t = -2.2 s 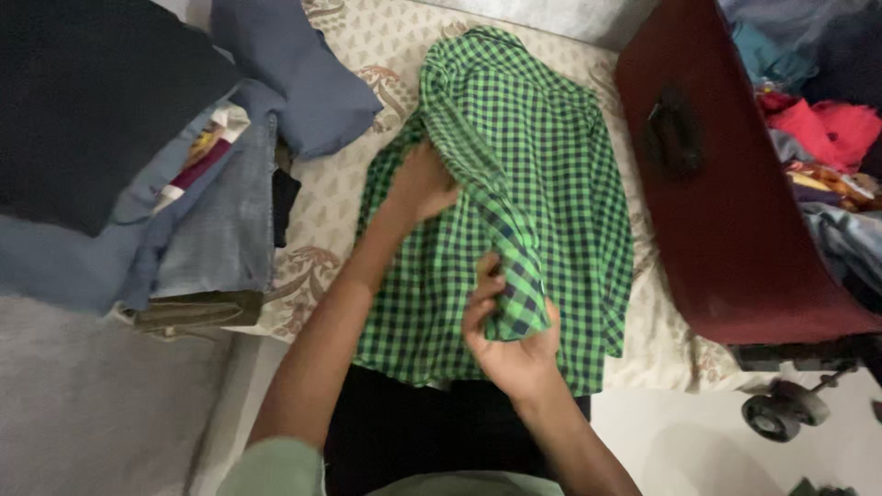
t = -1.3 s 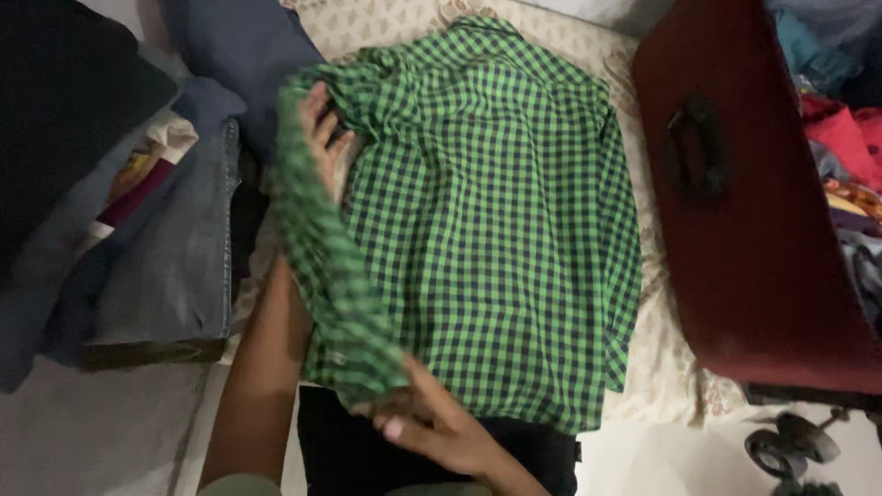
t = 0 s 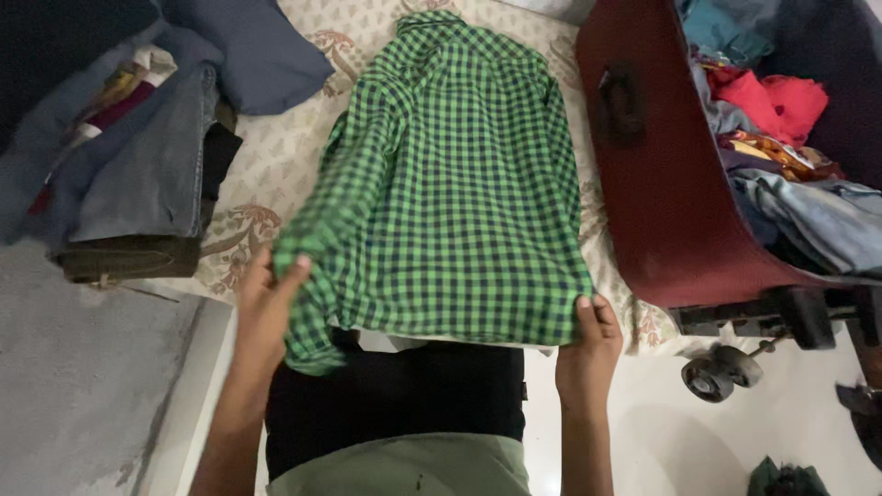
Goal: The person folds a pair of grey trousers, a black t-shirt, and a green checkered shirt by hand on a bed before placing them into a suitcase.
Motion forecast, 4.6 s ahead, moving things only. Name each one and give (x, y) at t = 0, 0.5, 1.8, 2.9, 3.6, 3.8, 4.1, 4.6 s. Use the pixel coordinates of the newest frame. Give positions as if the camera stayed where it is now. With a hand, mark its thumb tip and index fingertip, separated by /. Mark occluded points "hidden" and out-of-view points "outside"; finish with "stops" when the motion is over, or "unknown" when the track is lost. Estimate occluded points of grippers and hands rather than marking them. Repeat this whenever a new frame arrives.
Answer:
green checkered shirt: (452, 186) (447, 195) (445, 183) (434, 160) (453, 189) (442, 192) (439, 187) (443, 193)
left hand: (310, 257)/(306, 239) (243, 303)/(256, 300) (141, 295)/(165, 262) (82, 221)/outside (441, 376)/(445, 344) (335, 335)/(322, 306) (293, 296)/(266, 277) (301, 362)/(295, 351)
right hand: (587, 302)/(581, 297) (565, 343)/(579, 327) (308, 198)/(301, 176) (431, 9)/outside (462, 325)/(483, 277) (448, 348)/(479, 288) (472, 337)/(479, 302) (466, 348)/(500, 302)

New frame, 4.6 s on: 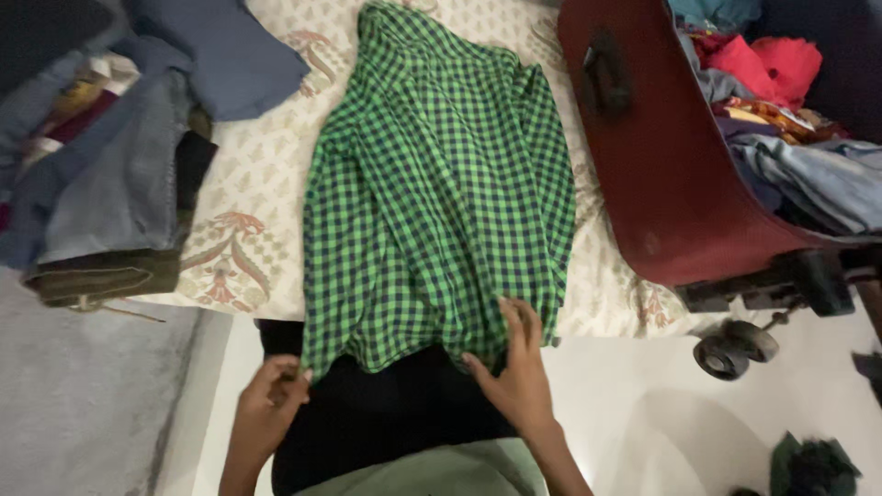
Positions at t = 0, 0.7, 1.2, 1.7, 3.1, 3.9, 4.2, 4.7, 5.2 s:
left hand: (309, 373)/(303, 362) (469, 337)/(457, 289) (486, 287)/(475, 258) (497, 258)/(482, 220) (508, 194)/(513, 194) (536, 144)/(525, 113) (512, 118)/(513, 108) (382, 253)/(347, 220) (404, 289)/(399, 253)
right hand: (473, 347)/(504, 298) (526, 345)/(530, 319) (560, 309)/(572, 289) (551, 288)/(550, 284) (652, 292)/(625, 263) (862, 5)/outside (594, 171)/(586, 160) (504, 294)/(502, 281) (451, 331)/(457, 281)

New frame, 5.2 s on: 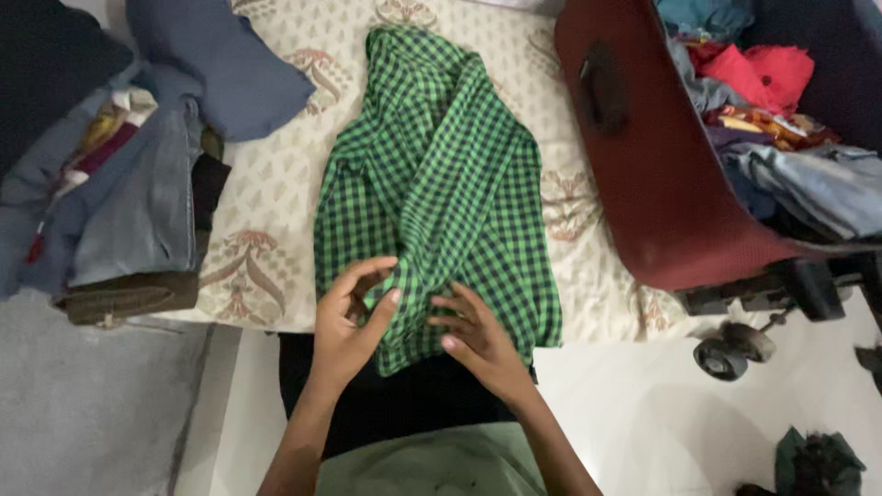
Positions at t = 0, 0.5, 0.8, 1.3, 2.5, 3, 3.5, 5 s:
green checkered shirt: (434, 200) (421, 204) (423, 198) (426, 202) (418, 198) (422, 203) (421, 206) (416, 208)
left hand: (402, 295)/(397, 262) (332, 317)/(315, 288) (358, 343)/(328, 281) (405, 270)/(389, 242) (392, 237)/(386, 233) (398, 249)/(391, 240) (400, 247)/(393, 241) (400, 252)/(397, 247)
right hand: (448, 333)/(454, 286) (409, 361)/(410, 319) (420, 329)/(418, 323) (453, 268)/(456, 261) (435, 243)/(430, 235) (415, 253)/(414, 243) stops

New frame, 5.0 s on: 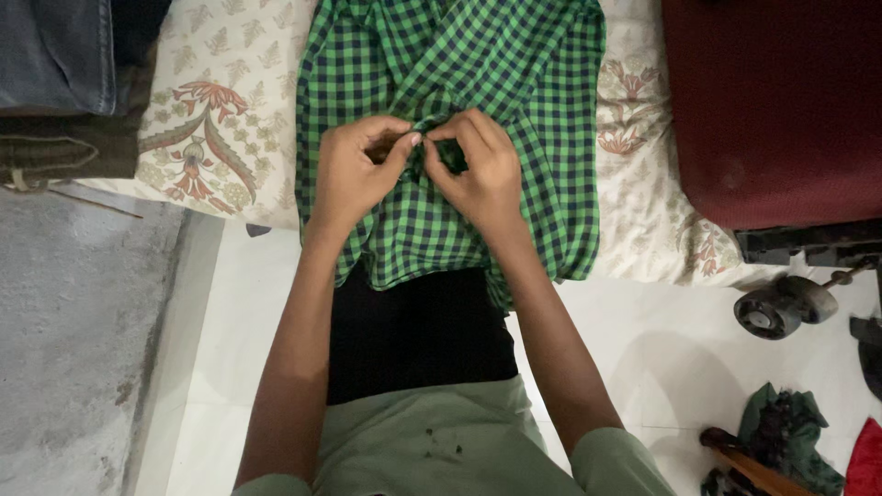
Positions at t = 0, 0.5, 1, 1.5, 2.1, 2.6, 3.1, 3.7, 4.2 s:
green checkered shirt: (451, 76) (451, 76) (459, 73) (469, 57) (490, 56) (475, 64) (470, 74) (471, 78) (484, 64)
left hand: (416, 137)/(413, 130) (415, 139)/(413, 130) (419, 129)/(416, 125) (421, 132)/(419, 116) (418, 134)/(422, 114) (414, 133)/(419, 119) (418, 140)/(411, 135) (426, 153)/(415, 143) (430, 146)/(421, 137)
right hand: (427, 142)/(440, 136) (425, 147)/(434, 135) (429, 136)/(437, 128) (432, 138)/(440, 129) (427, 136)/(441, 124) (424, 141)/(437, 131) (429, 144)/(441, 136) (436, 150)/(443, 145) (451, 145)/(442, 129)

